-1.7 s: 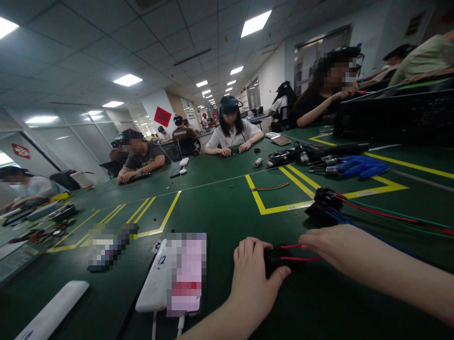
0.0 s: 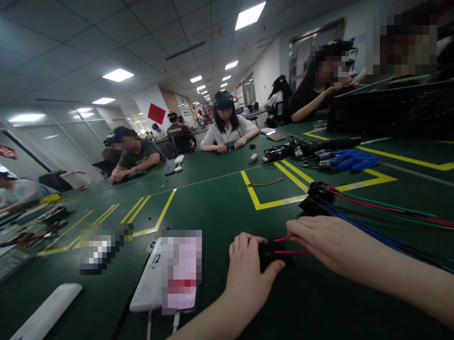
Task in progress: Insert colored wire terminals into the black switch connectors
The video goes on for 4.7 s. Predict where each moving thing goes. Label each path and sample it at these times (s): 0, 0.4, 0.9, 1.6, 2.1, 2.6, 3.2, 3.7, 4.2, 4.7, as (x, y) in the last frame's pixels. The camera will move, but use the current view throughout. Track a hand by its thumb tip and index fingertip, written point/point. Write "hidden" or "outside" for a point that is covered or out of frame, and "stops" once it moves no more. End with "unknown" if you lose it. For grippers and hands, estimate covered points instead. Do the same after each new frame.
right hand: (298, 237)/(296, 248) (295, 239)/(298, 249) (295, 240)/(299, 249) (294, 235)/(300, 246) (298, 241)/(300, 249) (299, 241)/(300, 248) (299, 238)/(300, 247) (293, 227)/(300, 237) (293, 236)/(272, 236) (294, 252)/(301, 264)

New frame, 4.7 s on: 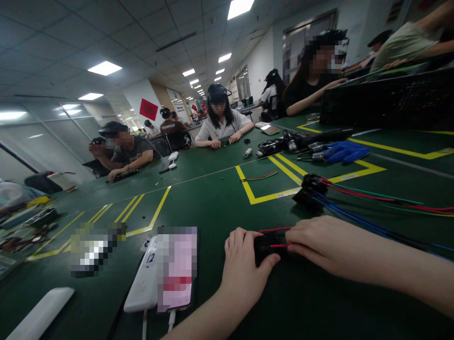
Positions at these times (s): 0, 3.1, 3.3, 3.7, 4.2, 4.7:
right hand: (287, 244)/(294, 256) (294, 239)/(287, 247) (294, 237)/(287, 245) (294, 238)/(284, 246) (296, 238)/(285, 246) (299, 238)/(286, 247)

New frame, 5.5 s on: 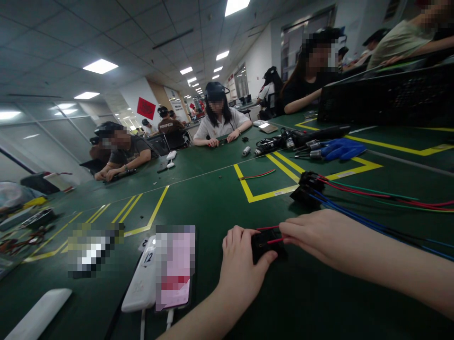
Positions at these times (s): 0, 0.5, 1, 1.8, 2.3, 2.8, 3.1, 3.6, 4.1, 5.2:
black switch connector with red wires: (267, 243) (267, 243) (268, 242) (264, 241) (253, 233) (254, 235) (254, 231) (241, 199) (241, 190) (241, 190)
black switch connector with blue wires: (304, 196) (304, 196) (304, 196) (304, 196) (304, 196) (304, 196) (304, 196) (304, 196) (302, 201) (272, 249)
left hand: (266, 254)/(259, 238) (266, 254)/(259, 238) (266, 253)/(259, 238) (266, 252)/(259, 234) (249, 237)/(245, 223) (249, 238)/(245, 223) (249, 234)/(244, 219) (245, 240)/(240, 220) (246, 241)/(241, 221) (278, 263)/(270, 240)
right hand: (291, 235)/(286, 245) (292, 235)/(284, 242) (296, 236)/(289, 242) (289, 220)/(266, 219) (281, 241)/(276, 250) (283, 248)/(276, 255) (274, 236)/(257, 233) (250, 203)/(241, 201) (289, 200)/(282, 189) (285, 237)/(281, 243)

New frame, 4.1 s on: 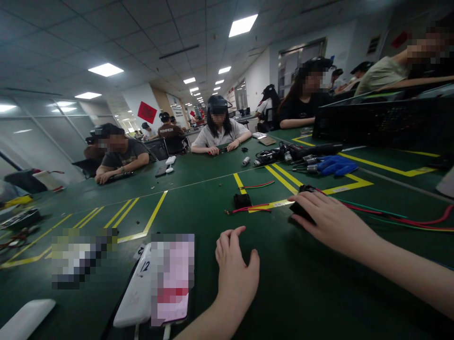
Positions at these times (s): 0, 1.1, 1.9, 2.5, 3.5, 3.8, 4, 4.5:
black switch connector with blue wires: (304, 213) (276, 260) (278, 259) (276, 260) stops
left hand: (249, 252)/(244, 231) (281, 275)/(273, 251) (279, 277)/(272, 253) (280, 279)/(272, 252) (288, 281)/(270, 252) stops
right hand: (291, 212)/(284, 201) (288, 249)/(284, 255) (305, 238)/(294, 249) (308, 235)/(294, 249) (303, 237)/(302, 253) (310, 234)/(298, 251) (303, 237)/(300, 254) (302, 235)/(298, 252)

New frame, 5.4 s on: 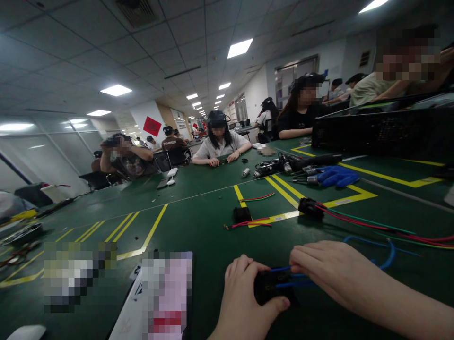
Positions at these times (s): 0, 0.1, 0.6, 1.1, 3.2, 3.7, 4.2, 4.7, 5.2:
left hand: (281, 308)/(271, 277) (279, 309)/(271, 279) (282, 309)/(270, 279) (282, 309)/(271, 282) (291, 314)/(270, 276) (293, 313)/(270, 277) (287, 312)/(272, 280) stops
right hand: (298, 260)/(298, 276) (298, 262)/(301, 278) (298, 259)/(295, 275) (298, 260)/(297, 275) (294, 261)/(289, 263) unknown

